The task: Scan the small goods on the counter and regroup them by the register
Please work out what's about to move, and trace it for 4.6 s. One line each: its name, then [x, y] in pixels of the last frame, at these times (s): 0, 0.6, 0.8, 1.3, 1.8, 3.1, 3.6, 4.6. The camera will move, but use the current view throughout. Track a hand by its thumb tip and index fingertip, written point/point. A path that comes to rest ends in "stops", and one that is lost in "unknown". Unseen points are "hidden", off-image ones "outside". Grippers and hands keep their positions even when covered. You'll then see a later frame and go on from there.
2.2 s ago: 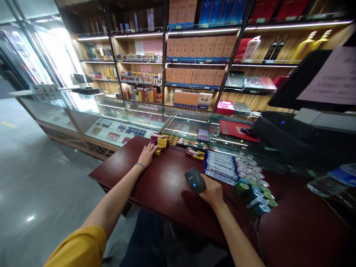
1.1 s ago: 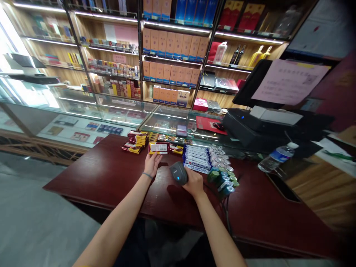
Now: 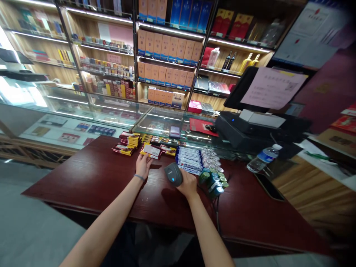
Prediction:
dark gray barcode scanner: [174, 175] [177, 173] [179, 172] [180, 172] [179, 172] [175, 175] [173, 174] [179, 172]
maroon and yellow packet: [151, 151] [169, 150] stops
maroon and yellow packet: hidden hidden hidden hidden [124, 150] [148, 148] [153, 149] [153, 141]
left hand: [149, 154]/[147, 153] [170, 153]/[170, 150] [172, 155]/[172, 152] [171, 155]/[174, 150] [123, 153]/[129, 147] [145, 150]/[143, 150] [150, 153]/[148, 153] [151, 143]/[149, 140]
right hand: [177, 178]/[178, 169] [180, 176]/[182, 168] [181, 175]/[183, 167] [183, 174]/[185, 166] [180, 175]/[183, 166] [178, 177]/[179, 169] [177, 179]/[177, 169] [181, 175]/[183, 167]

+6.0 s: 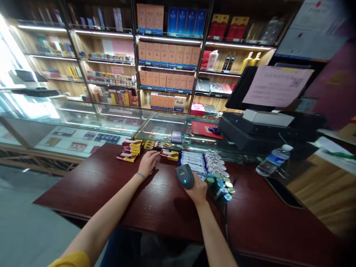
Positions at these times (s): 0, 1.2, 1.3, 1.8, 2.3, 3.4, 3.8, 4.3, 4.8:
dark gray barcode scanner: [185, 177] [175, 180] [176, 181] [177, 180] [177, 180] [182, 178] [183, 177] stops
maroon and yellow packet: [126, 156] [127, 157] [132, 153] [150, 153] [151, 154] [171, 154] stops
left hand: [156, 158]/[160, 153] [128, 158]/[130, 155] [129, 156]/[129, 154] [149, 157]/[146, 159] [150, 158]/[147, 158] [171, 159]/[176, 157] [172, 158]/[178, 155] [163, 157]/[168, 153] [134, 161]/[130, 152]
right hand: [186, 179]/[189, 173] [180, 184]/[180, 175] [179, 184]/[180, 175] [180, 183]/[182, 172] [179, 183]/[180, 174] [185, 182]/[187, 172] stops

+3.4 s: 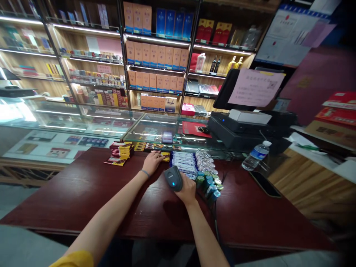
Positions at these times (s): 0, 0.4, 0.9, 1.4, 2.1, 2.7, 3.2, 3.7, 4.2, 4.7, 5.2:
dark gray barcode scanner: [173, 179] [174, 178] [175, 178] [176, 178] [175, 178] [176, 178] [172, 179] [173, 179] [180, 176] stops
maroon and yellow packet: [114, 162] [114, 162] [114, 162] [115, 163] [113, 160] [130, 159] [147, 158] [146, 157] [153, 146] [163, 153] [163, 151]
left hand: [162, 160]/[167, 158] [163, 159]/[169, 156] [154, 158]/[159, 154] [123, 165]/[118, 155] [117, 160]/[117, 157] [119, 158]/[123, 159] [144, 161]/[141, 161] [143, 161]/[140, 161] [150, 150]/[152, 145] [165, 158]/[169, 155] [161, 157]/[166, 151]
right hand: [176, 182]/[177, 173] [176, 182]/[178, 172] [176, 181]/[179, 171] [176, 180]/[180, 172] [175, 181]/[179, 173] [176, 181]/[179, 173] [174, 184]/[176, 172] [174, 183]/[176, 173] [179, 179]/[183, 171] stops

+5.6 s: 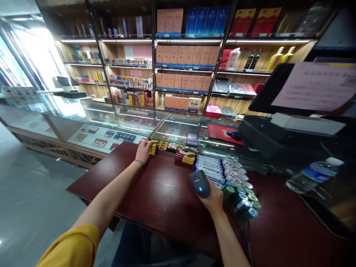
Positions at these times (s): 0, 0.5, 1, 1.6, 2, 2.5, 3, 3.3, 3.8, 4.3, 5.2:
dark gray barcode scanner: [200, 183] [200, 183] [200, 183] [197, 184] [194, 186] [203, 183] [209, 182] [210, 183] [210, 182] [208, 182] [207, 182]
maroon and yellow packet: [150, 142] [150, 145] [142, 136] [161, 155] [161, 154] [162, 155] [174, 162] [184, 170] [189, 170] stops
left hand: [149, 149]/[153, 142] [148, 148]/[152, 145] [142, 140]/[141, 139] [160, 157]/[159, 156] [161, 157]/[160, 157] [161, 158]/[159, 157] [172, 164]/[173, 159] [180, 171]/[183, 169] [184, 172]/[189, 170] [163, 154]/[167, 147] [154, 146]/[153, 145]
right hand: [200, 187]/[203, 178] [201, 186]/[203, 178] [200, 187]/[203, 178] [199, 188]/[201, 178] [197, 191]/[198, 183] [203, 187]/[207, 178] [206, 185]/[213, 178] [207, 184]/[214, 178] [207, 184]/[215, 178] [206, 184]/[213, 177] [206, 185]/[212, 177]

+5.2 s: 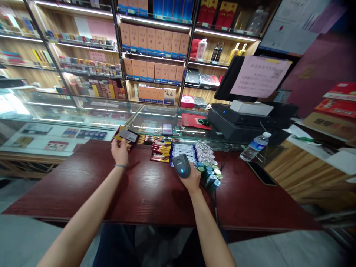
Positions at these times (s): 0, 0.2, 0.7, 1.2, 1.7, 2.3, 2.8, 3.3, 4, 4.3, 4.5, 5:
maroon and yellow packet: [127, 136] [143, 143] [154, 149] [152, 149] [160, 151] [164, 157] [160, 157] [160, 157] [160, 157] hidden hidden hidden
maroon and yellow packet: hidden [123, 140] [123, 140] [123, 140] [123, 140] [123, 140] [123, 140] [124, 140] [144, 140] [155, 148] [156, 149] [154, 147]
left hand: [125, 140]/[124, 139] [142, 146]/[139, 146] [152, 154]/[150, 153] [150, 153]/[148, 152] [157, 155]/[159, 151] [162, 162]/[167, 158] [142, 152]/[146, 147] [122, 146]/[128, 140] [143, 143]/[142, 143] [154, 152]/[151, 150] stops
right hand: [180, 169]/[185, 162] [180, 169]/[184, 161] [175, 172]/[178, 163] [177, 172]/[181, 162] [180, 169]/[186, 161] [180, 168]/[186, 161] [180, 170]/[184, 162] [177, 172]/[179, 163] [179, 170]/[182, 162] [179, 170]/[183, 162] [178, 170]/[183, 162] [176, 173]/[179, 165]

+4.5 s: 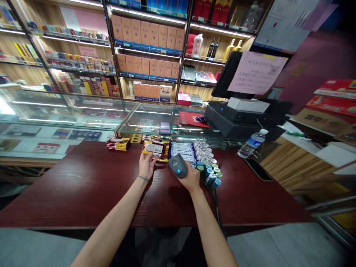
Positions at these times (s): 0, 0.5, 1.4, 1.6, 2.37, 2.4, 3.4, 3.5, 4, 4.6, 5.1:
dark gray barcode scanner: [178, 166] [175, 169] [181, 166] [181, 166] [181, 165] [181, 165] [179, 166] [180, 165] [179, 166] [176, 177] [182, 186]
maroon and yellow packet: [154, 149] [151, 148] [159, 156] [159, 156] [159, 157] [159, 157] [159, 157] [159, 157] [159, 157] hidden hidden
maroon and yellow packet: [118, 140] [118, 140] [118, 140] [118, 140] [118, 140] [118, 140] [121, 140] [121, 136] [145, 150] [149, 153] [148, 152]
left hand: [152, 153]/[149, 151] [150, 153]/[147, 151] [157, 159]/[162, 156] [159, 161]/[163, 158] [147, 153]/[150, 147] [144, 151]/[147, 145] [119, 147]/[122, 142] [120, 143]/[120, 138] [145, 154]/[143, 153] [149, 156]/[146, 154] [148, 156]/[147, 154]
right hand: [177, 170]/[182, 161] [175, 173]/[178, 165] [179, 169]/[185, 161] [179, 169]/[185, 161] [180, 168]/[185, 160] [180, 168]/[185, 160] [180, 169]/[184, 161] [180, 169]/[184, 161] [179, 170]/[183, 162] [178, 183]/[181, 172] [184, 192]/[187, 183]

